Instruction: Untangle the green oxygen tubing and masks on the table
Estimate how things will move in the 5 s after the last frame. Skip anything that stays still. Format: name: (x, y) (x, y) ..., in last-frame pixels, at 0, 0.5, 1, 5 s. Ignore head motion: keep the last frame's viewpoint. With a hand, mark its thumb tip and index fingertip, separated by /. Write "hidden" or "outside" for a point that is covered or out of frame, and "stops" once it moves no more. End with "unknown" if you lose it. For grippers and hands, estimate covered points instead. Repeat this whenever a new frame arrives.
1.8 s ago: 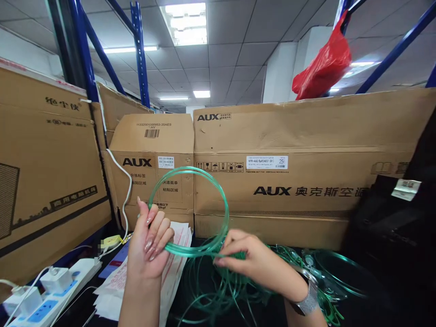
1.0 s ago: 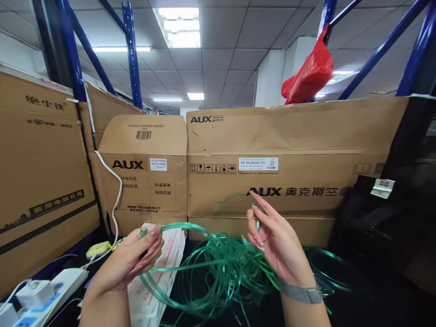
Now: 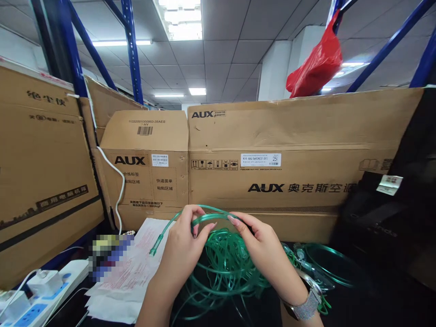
green oxygen tubing: (211, 245) (225, 245) (223, 258) (358, 289)
left hand: (213, 224)/(204, 215) (214, 229)/(216, 201) (200, 217)/(196, 189) (184, 286)/(181, 239)
right hand: (233, 218)/(224, 213) (245, 214)/(235, 208) (237, 228)/(226, 224) (247, 205)/(242, 216)

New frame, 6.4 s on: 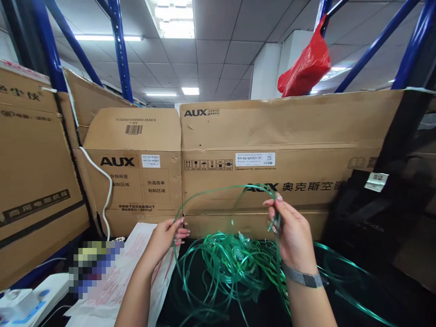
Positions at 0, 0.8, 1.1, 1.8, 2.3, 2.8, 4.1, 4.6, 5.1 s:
green oxygen tubing: (225, 191) (195, 220) (196, 224) (190, 222) (211, 243) (221, 242) (131, 257) (195, 232) (213, 242)
left hand: (185, 218)/(187, 224) (187, 211)/(192, 200) (187, 213)/(188, 201) (151, 206)/(139, 191) (157, 215)/(154, 202) (226, 258)/(227, 242) (109, 228)/(120, 254) (163, 250)/(170, 229) (204, 240)/(206, 221)
right hand: (275, 197)/(266, 202) (202, 258)/(214, 200) (194, 259)/(199, 267) (231, 222)/(227, 210) (255, 206)/(243, 209) (226, 224)/(208, 221) (202, 247)/(209, 255) (245, 207)/(240, 200) (228, 220)/(219, 207)

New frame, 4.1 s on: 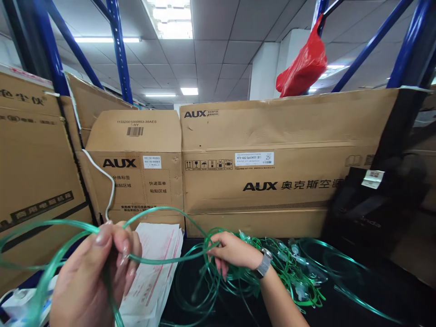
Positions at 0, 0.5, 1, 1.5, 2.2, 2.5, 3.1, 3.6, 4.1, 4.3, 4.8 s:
green oxygen tubing: (136, 254) (197, 231) (215, 240) (194, 248) (208, 249) (204, 249) (186, 249) (204, 249) (180, 237) (178, 237) (202, 246)
left hand: (117, 226)/(127, 251) (167, 248)/(173, 229) (206, 238)/(207, 220) (167, 213)/(170, 209) (213, 236)/(212, 245) (194, 228)/(186, 250) (169, 218)/(166, 239) (194, 226)/(187, 251) (148, 222)/(145, 237) (135, 220)/(135, 234) (167, 215)/(166, 239)
right hand: (204, 245)/(211, 253) (245, 206)/(240, 199) (228, 218)/(219, 206) (235, 230)/(230, 233) (222, 237)/(211, 237) (237, 225)/(227, 201) (260, 226)/(255, 217) (221, 232)/(221, 244) (276, 204)/(273, 210) (275, 205)/(273, 214) (229, 249)/(221, 242)

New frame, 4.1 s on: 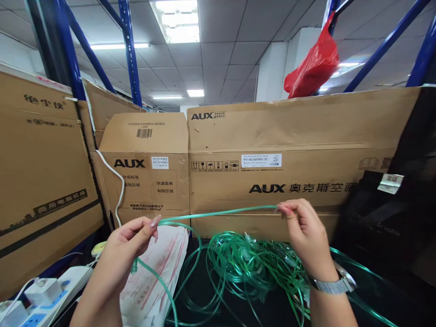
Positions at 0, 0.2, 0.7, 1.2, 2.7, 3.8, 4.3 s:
green oxygen tubing: (187, 236) (185, 237) (209, 246) (213, 245) (203, 251) (218, 247) (215, 237)
left hand: (156, 220)/(154, 235) (145, 218)/(144, 231) (175, 215)/(174, 237) (181, 218)/(183, 239) (181, 219)/(185, 232) (195, 216)/(201, 204) (198, 222)/(200, 209)
right hand: (284, 207)/(281, 213) (283, 208)/(281, 217) (235, 250)/(227, 243) (256, 213)/(253, 227) (237, 239)/(231, 245) (234, 231)/(240, 203) (205, 259)/(206, 242)

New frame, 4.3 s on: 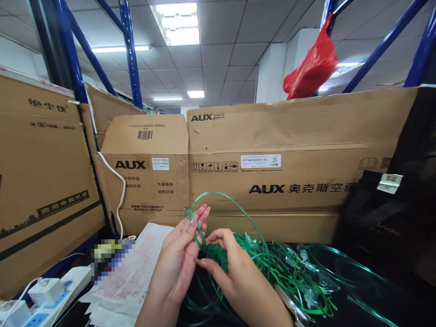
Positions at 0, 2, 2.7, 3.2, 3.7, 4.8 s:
green oxygen tubing: (215, 236) (202, 241) (212, 260) (213, 255) (210, 255) (202, 268)
left hand: (197, 222)/(200, 209) (179, 215)/(183, 218) (192, 222)/(190, 243) (158, 210)/(158, 218) (145, 210)/(141, 220) (213, 230)/(212, 251)

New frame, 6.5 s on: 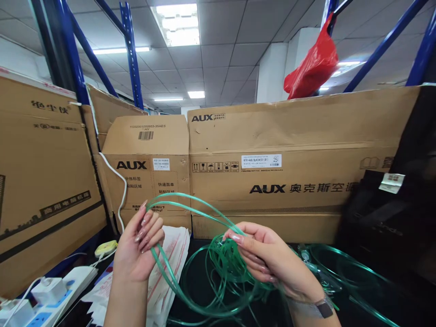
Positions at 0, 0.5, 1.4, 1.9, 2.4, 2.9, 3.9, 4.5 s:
green oxygen tubing: (201, 254) (190, 254) (179, 249) (204, 250) (205, 250) (206, 259) (242, 251) (210, 242)
left hand: (148, 209)/(142, 224) (143, 211)/(140, 219) (130, 213)/(129, 227) (165, 212)/(170, 222) (194, 225)/(201, 237) (208, 238)/(200, 255) (206, 231)/(205, 252) (160, 208)/(161, 219)
right hand: (232, 234)/(228, 242) (208, 246)/(207, 250) (202, 246)/(214, 270) (222, 229)/(220, 215) (224, 233)/(231, 197) (217, 245)/(204, 232) (283, 208)/(273, 211) (237, 226)/(228, 232)

